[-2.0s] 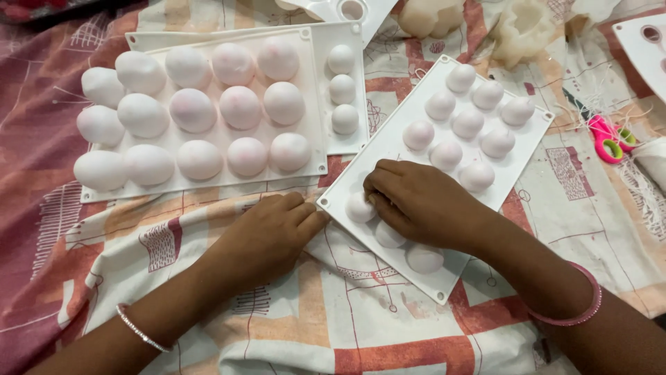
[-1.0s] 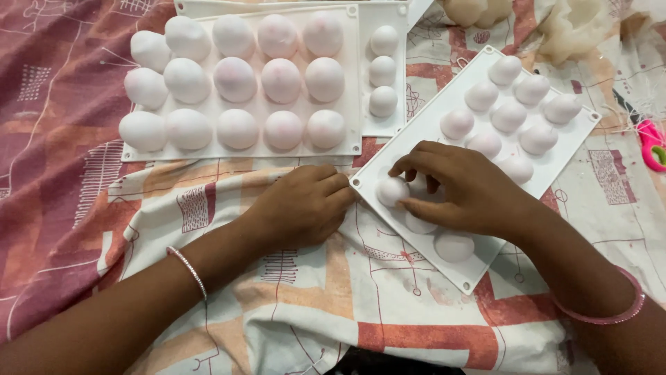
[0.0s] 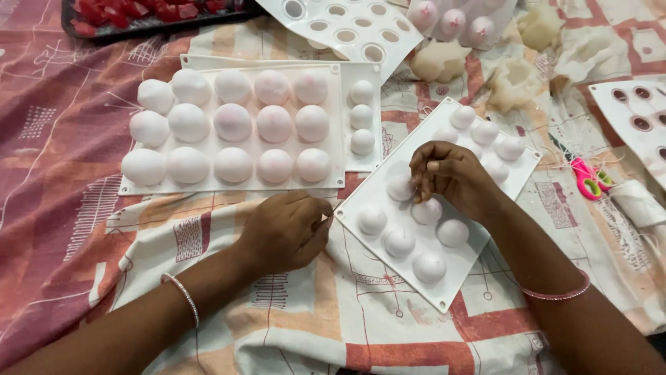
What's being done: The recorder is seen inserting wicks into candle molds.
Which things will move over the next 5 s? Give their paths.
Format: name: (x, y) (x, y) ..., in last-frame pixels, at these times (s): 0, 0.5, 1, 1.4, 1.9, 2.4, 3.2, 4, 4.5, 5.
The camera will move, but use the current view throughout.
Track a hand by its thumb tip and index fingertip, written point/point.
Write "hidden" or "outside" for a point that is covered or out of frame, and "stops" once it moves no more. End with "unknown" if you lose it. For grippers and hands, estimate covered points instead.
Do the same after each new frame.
long metal needle: (332, 211) (310, 182) (296, 162) (324, 195) (335, 219) (442, 187) (418, 159) (407, 160) stops
short white wick string: hidden hidden hidden hidden hidden hidden hidden (431, 178) (429, 162) (422, 171)
left hand: (328, 224)/(326, 215) (318, 199)/(307, 195) (304, 182)/(302, 180) (324, 211)/(323, 209) (335, 236)/(334, 235) (441, 202)/(440, 206) (419, 175)/(422, 170) (429, 166)/(424, 180) (425, 161)/(412, 179) (417, 154)/(409, 171)
right hand: (431, 168)/(417, 167) (421, 169)/(411, 171) (414, 168)/(406, 172) (416, 167)/(408, 174) (412, 174)/(405, 179) (540, 115)/(540, 115) (480, 152)/(474, 154) (441, 182)/(437, 185) (445, 160)/(442, 137) (432, 171)/(426, 173)

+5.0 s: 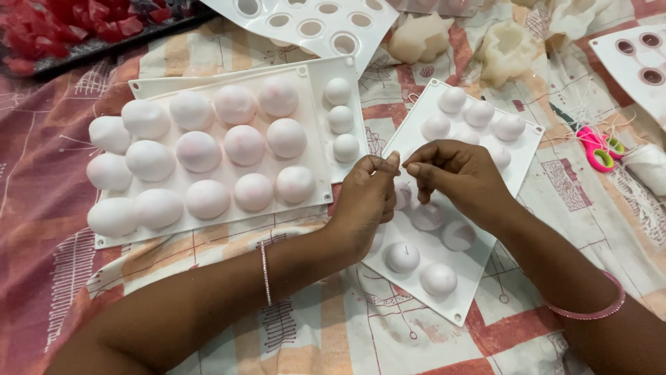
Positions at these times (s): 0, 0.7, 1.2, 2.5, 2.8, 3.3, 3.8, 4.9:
long metal needle: (383, 156) (417, 165) (416, 171) (413, 165) (411, 164) (412, 165) hidden hidden
short white wick string: (404, 169) (425, 153) (441, 168) (434, 169) (435, 171) hidden hidden (398, 156)
left hand: (395, 153)/(390, 171) (410, 169)/(415, 174) (411, 170)/(422, 166) (410, 170)/(418, 166) (409, 171)/(418, 165) (413, 171)/(422, 167) (410, 169)/(419, 165) (381, 151)/(390, 158)
right hand: (415, 168)/(409, 170) (429, 156)/(430, 153) (422, 161)/(428, 156) (421, 164)/(424, 162) (419, 164)/(423, 160) (420, 159)/(422, 155) (415, 162)/(416, 153) (411, 165)/(406, 157)

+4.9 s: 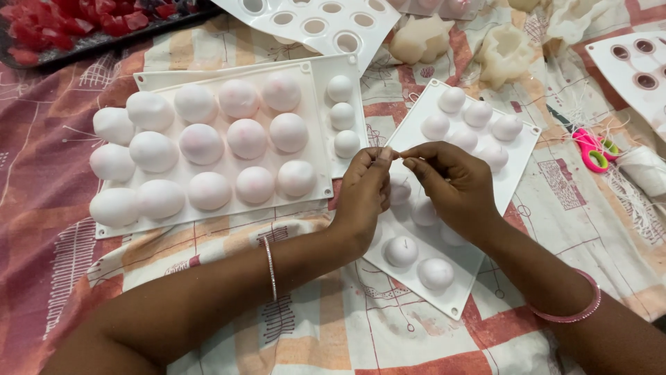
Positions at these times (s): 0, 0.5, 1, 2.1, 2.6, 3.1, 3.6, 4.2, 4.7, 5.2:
long metal needle: hidden hidden (395, 151) (419, 177) (421, 179) (420, 181) hidden hidden hidden (430, 181)
short white wick string: (401, 157) (402, 163) (431, 148) (419, 159) (420, 157) (418, 153) (414, 155) (411, 154) (409, 153) (437, 141)
left hand: (385, 152)/(393, 159) (392, 154)/(393, 164) (389, 159)/(395, 169) (416, 170)/(420, 168) (415, 171)/(420, 166) (415, 170)/(419, 166) (413, 171)/(410, 158) (412, 157)/(410, 153) (401, 150)/(402, 154) (395, 151)/(399, 153)
right hand: (413, 166)/(409, 159) (406, 168)/(401, 161) (423, 152)/(426, 148) (424, 157)/(427, 153) (421, 156)/(425, 154) (419, 156)/(423, 152) (419, 156)/(422, 155) (414, 160)/(415, 161) (410, 160)/(416, 164) (437, 144)/(440, 146)

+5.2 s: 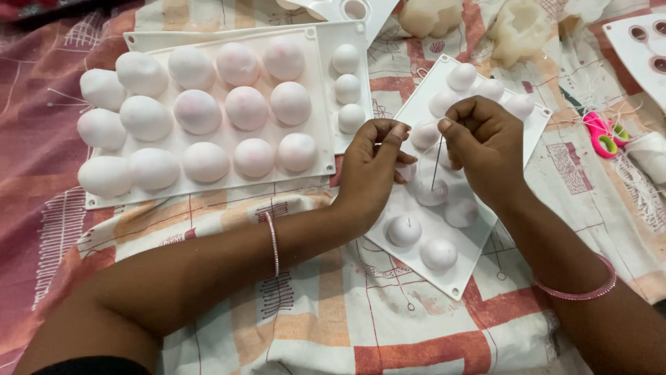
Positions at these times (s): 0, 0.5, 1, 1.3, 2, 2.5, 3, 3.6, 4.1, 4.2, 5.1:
white silicone mold with small domes: (447, 164) (447, 164) (449, 158) (450, 157) (449, 157) (447, 165) (426, 166) (444, 142) (446, 164) (448, 163) (435, 161)
long metal needle: (436, 162) (446, 127) (458, 106) (456, 107) (443, 113) (437, 124) (441, 130) (454, 108) hidden hidden hidden
short white wick string: (445, 121) (493, 101) (504, 89) (501, 94) (462, 102) (452, 105) (481, 119) (487, 101) (471, 132) stops
left hand: (401, 131)/(405, 133) (417, 165)/(414, 138) (419, 165)/(416, 140) (420, 165)/(416, 146) (418, 164)/(415, 144) (415, 137)/(381, 100) (394, 149)/(404, 139) (403, 158)/(411, 136) (416, 151)/(427, 126) (418, 150)/(428, 122) (382, 148)/(387, 129)
right hand: (445, 125)/(448, 126) (482, 96)/(483, 97) (490, 83)/(492, 83) (487, 86)/(490, 85) (450, 101)/(453, 94) (433, 127)/(438, 107) (464, 125)/(453, 126) (463, 106)/(446, 103) (450, 136)/(439, 133) (454, 134)/(442, 130) (442, 138)/(438, 118)

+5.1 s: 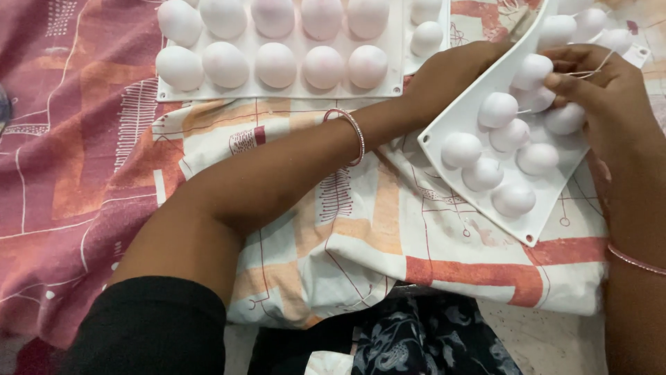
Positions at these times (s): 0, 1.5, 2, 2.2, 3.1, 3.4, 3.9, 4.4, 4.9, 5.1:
white silicone mold with small domes: (531, 107) (529, 106) (534, 101) (528, 103) (542, 99) (540, 98) (541, 99) (537, 105) (533, 106) (542, 101)
short white wick string: (593, 69) (560, 72) (552, 57) (557, 55) (557, 57) (556, 64) (562, 50) (560, 54) (558, 59) (564, 55)
left hand: (466, 91)/(476, 69) (502, 81)/(513, 64) (495, 71)/(502, 59) (492, 75)/(495, 63) (484, 85)/(498, 66) (485, 83)/(495, 67) (478, 85)/(490, 65) (489, 82)/(499, 65) (483, 86)/(499, 63) (487, 84)/(505, 59)
right hand: (549, 79)/(547, 57) (573, 43)/(541, 56) (565, 47)/(542, 59) (540, 59)/(537, 63) (526, 78)/(534, 57) (528, 80)/(537, 62) (537, 75)/(548, 63) (536, 73)/(544, 63) (535, 75)/(540, 59) (543, 71)/(551, 54)

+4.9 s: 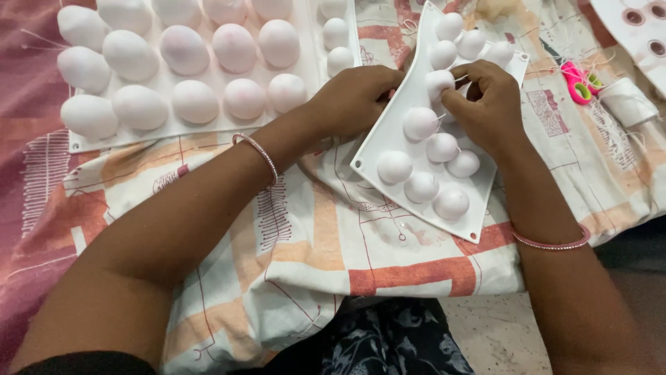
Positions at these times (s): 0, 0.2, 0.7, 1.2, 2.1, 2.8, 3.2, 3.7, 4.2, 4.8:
short white wick string: (461, 79) (465, 76) (455, 81) (449, 80) (445, 86) (442, 95) (439, 94) (440, 96) (437, 94) hidden
left hand: (402, 108)/(413, 86) (405, 106)/(417, 82) (407, 114)/(411, 94) (403, 106)/(408, 91) (403, 109)/(407, 89) (399, 109)/(413, 100) (392, 98)/(410, 101) (390, 97)/(405, 99) stops
right hand: (445, 94)/(447, 80) (451, 91)/(454, 75) (460, 86)/(463, 67) (456, 80)/(455, 78) (451, 81)/(450, 82) (446, 94)/(447, 87) (443, 92)/(443, 88) (446, 96)/(444, 89) (441, 95)/(443, 88) (441, 93)/(447, 89)

